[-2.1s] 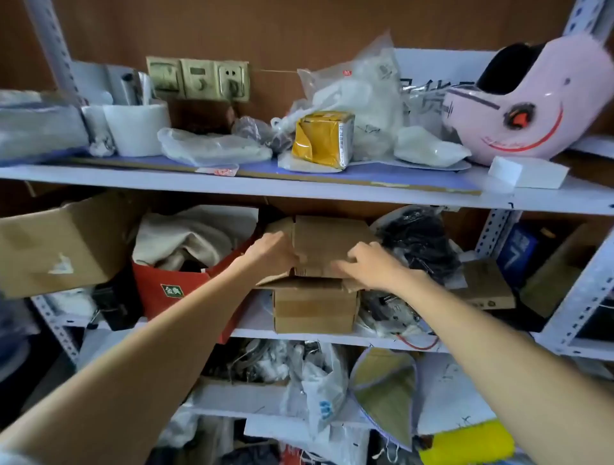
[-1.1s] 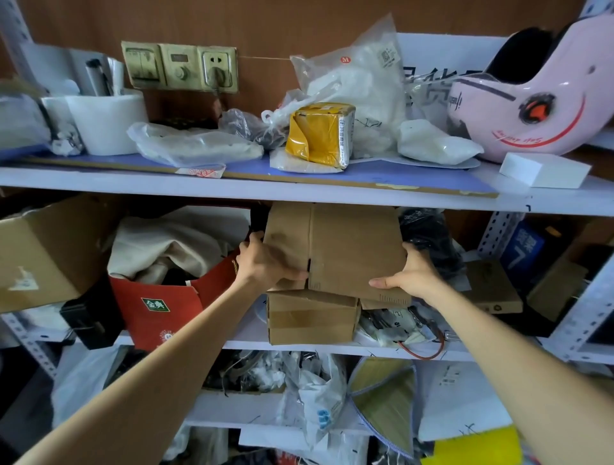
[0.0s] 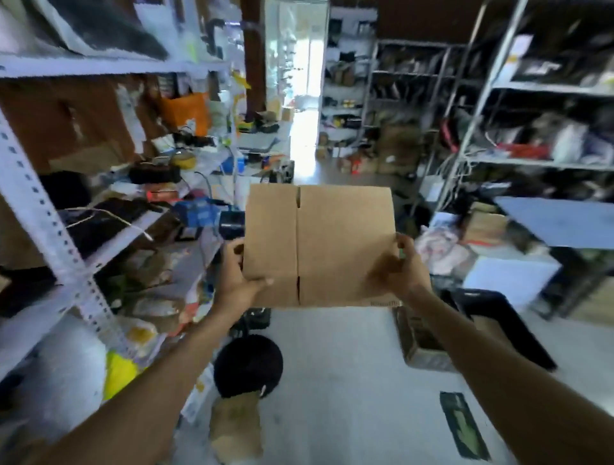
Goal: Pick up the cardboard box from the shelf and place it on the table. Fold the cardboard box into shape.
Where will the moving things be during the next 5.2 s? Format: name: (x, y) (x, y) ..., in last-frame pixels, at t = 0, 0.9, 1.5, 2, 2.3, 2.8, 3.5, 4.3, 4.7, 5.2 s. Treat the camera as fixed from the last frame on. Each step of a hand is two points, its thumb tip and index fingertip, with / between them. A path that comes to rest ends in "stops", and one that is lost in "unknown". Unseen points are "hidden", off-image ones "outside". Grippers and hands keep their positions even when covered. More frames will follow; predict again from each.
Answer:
brown cardboard box: (320, 246) outside outside outside outside outside outside outside outside outside
left hand: (273, 283)/(249, 246) (599, 288)/(577, 252) outside outside outside outside outside outside/(599, 211) outside/(596, 216) outside/(594, 222)
right hand: (378, 275)/(393, 238) outside outside outside outside outside outside outside outside outside

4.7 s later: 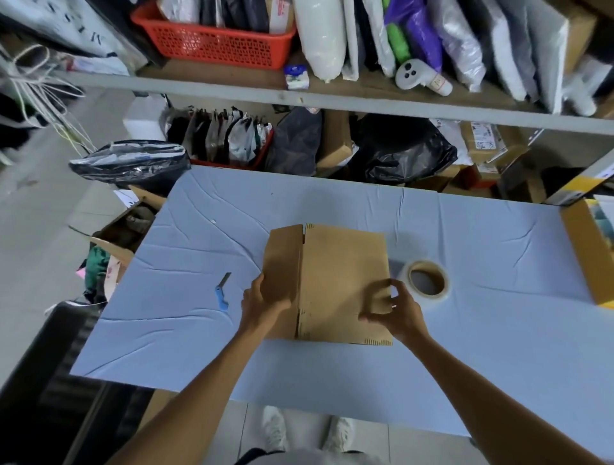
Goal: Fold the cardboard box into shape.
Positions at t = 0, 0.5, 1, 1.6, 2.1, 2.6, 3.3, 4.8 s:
brown cardboard box: (326, 285) (324, 288) (319, 281) (327, 281) (335, 258) stops
left hand: (294, 298)/(265, 273) (304, 299)/(267, 285) (304, 277)/(286, 275) (290, 270)/(290, 265) (305, 254)/(287, 231) (306, 241)/(287, 215) (307, 250)/(291, 238) (303, 252)/(288, 206)
right hand: (357, 319)/(383, 281) (381, 293)/(379, 283) (355, 287)/(363, 278) (367, 295)/(378, 258) (372, 261)/(384, 240) (382, 254)/(396, 222) (375, 269)/(381, 244) (382, 264)/(395, 207)

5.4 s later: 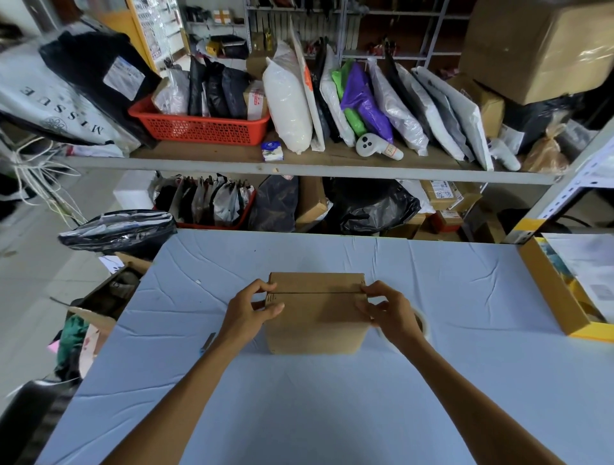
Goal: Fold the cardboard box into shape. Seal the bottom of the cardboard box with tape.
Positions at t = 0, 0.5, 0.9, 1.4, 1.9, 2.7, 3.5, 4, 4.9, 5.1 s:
brown cardboard box: (316, 312) (314, 293) (314, 293) (317, 292) (313, 292) (320, 292) (321, 292) stops
roll of clear packing tape: (417, 327) (417, 327) (417, 327) (417, 327) (417, 327) (398, 324) (405, 315) (400, 259) (352, 257) (351, 258)
left hand: (284, 303)/(276, 294) (284, 287)/(276, 285) (286, 281)/(274, 284) (286, 279)/(279, 270) (282, 275)/(274, 256) (291, 274)/(279, 254) (291, 280)/(283, 279) (287, 280)/(284, 277) (307, 247)/(310, 240) (312, 246)/(317, 241)
right hand: (357, 303)/(360, 294) (354, 285)/(354, 280) (351, 286)/(352, 284) (361, 285)/(358, 275) (354, 281)/(354, 260) (392, 324)/(396, 316) (402, 329)/(402, 307) (403, 253)/(401, 255) (357, 248)/(352, 250) (356, 248)/(352, 250)

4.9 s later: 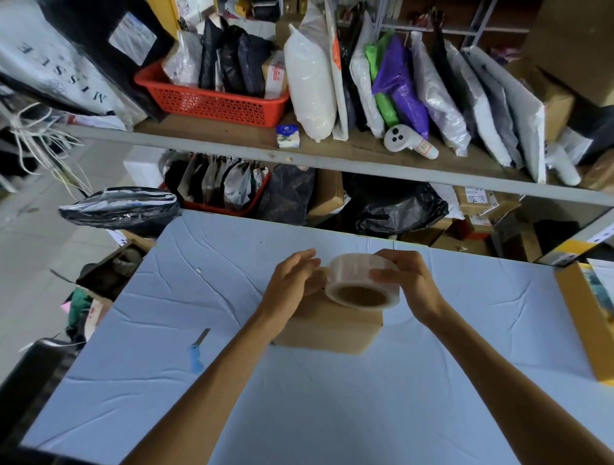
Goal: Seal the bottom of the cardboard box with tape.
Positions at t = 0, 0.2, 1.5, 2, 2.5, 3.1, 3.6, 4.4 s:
left hand: (313, 261)/(318, 251) (319, 260)/(326, 252) (334, 284)/(338, 280) (327, 283)/(334, 278) (322, 275)/(337, 260) (330, 265)/(333, 265) stops
right hand: (370, 273)/(365, 273) (369, 273)/(364, 273) (375, 277)/(365, 277) (375, 275)/(367, 275) (375, 271)/(370, 276) (377, 273)/(375, 280) stops

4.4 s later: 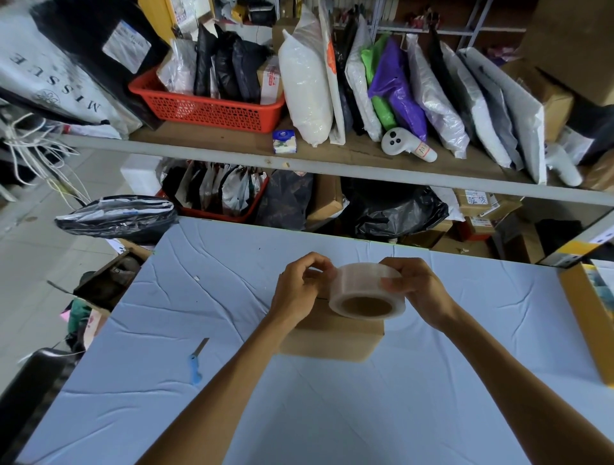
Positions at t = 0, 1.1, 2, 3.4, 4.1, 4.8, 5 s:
roll of clear packing tape: (366, 291) (365, 290) (366, 289) (368, 278) (363, 266) (372, 251) (379, 249)
left hand: (329, 271)/(334, 271) (323, 277)/(331, 271) (323, 273)/(333, 268) (331, 254)/(334, 261) (331, 241)/(332, 243) (328, 256)/(339, 264) (322, 222)/(327, 234)
right hand: (380, 283)/(378, 287) (377, 278)/(379, 286) (380, 276)/(375, 282) (383, 259)/(381, 262) (389, 247)/(365, 245) (391, 206)/(393, 243) (396, 197)/(405, 237)

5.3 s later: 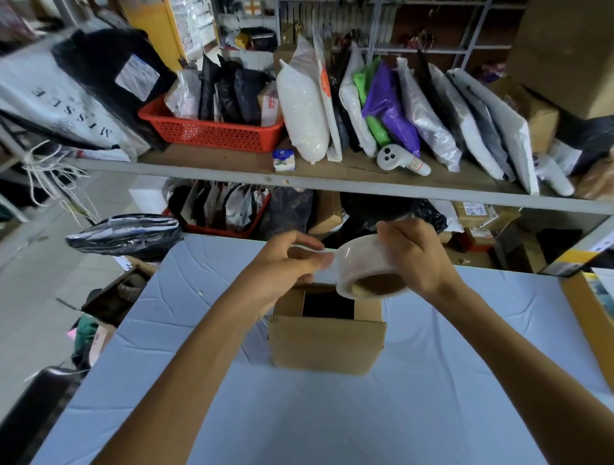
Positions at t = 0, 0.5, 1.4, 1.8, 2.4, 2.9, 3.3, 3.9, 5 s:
roll of clear packing tape: (372, 268) (372, 277) (373, 281) (385, 294) (401, 302) (413, 329) (394, 329) (436, 337) (408, 327)
left hand: (333, 255)/(325, 248) (321, 277)/(321, 282) (303, 259)/(302, 260) (299, 251)/(303, 257) (276, 271)/(277, 276) (288, 314)/(285, 309) (281, 312)/(278, 311) (280, 282)/(285, 283) (269, 318)/(261, 307)
right hand: (379, 222)/(393, 253) (370, 239)/(390, 268) (351, 277)/(374, 282) (371, 280)/(401, 289) (376, 298)/(395, 298) (370, 313)/(407, 307) (360, 315)/(391, 298) (406, 292)/(448, 318) (368, 318)/(413, 314)

